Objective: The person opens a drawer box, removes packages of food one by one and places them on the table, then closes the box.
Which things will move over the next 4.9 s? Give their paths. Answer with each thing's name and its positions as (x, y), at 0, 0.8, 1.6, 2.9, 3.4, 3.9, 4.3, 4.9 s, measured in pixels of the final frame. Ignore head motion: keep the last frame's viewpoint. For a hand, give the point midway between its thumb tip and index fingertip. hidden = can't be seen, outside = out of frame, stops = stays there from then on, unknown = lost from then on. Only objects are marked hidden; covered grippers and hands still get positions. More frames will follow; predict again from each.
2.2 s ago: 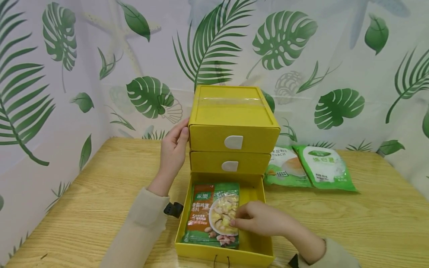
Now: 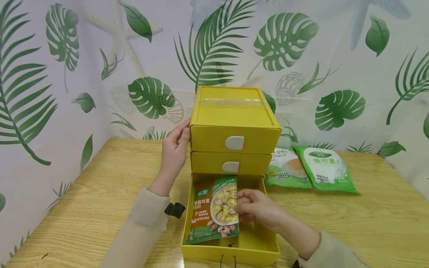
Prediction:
green and orange soup mix packet: (215, 210) (216, 210) (232, 207) (320, 206) (309, 218) (306, 225) (303, 225) (301, 223)
right hand: (239, 198) (239, 197) (253, 190) (334, 191) (322, 203) (325, 216) stops

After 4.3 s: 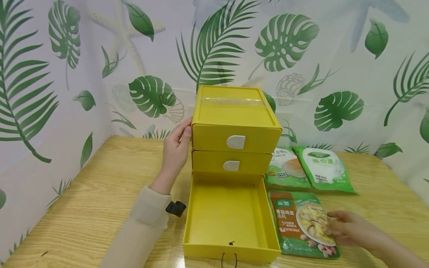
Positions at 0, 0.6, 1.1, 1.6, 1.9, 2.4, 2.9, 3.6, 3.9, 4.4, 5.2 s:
right hand: (324, 213) (323, 212) (323, 206) (303, 188) (281, 177) (272, 170) (265, 182) (249, 233) (243, 249) (237, 259) (236, 259)

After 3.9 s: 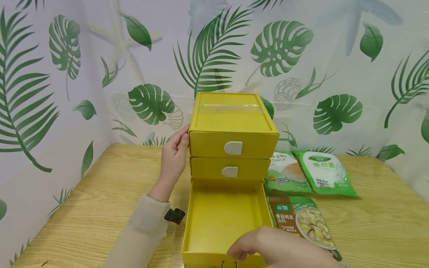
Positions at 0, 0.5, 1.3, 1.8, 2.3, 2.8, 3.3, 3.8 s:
yellow drawer with black cord pull: (230, 225) (230, 225) (229, 224) (227, 216) (228, 211) (227, 206) (228, 201) (228, 196)
right hand: (240, 256) (235, 267) (233, 267) (231, 253) (230, 246) (229, 236) (231, 228) (230, 218)

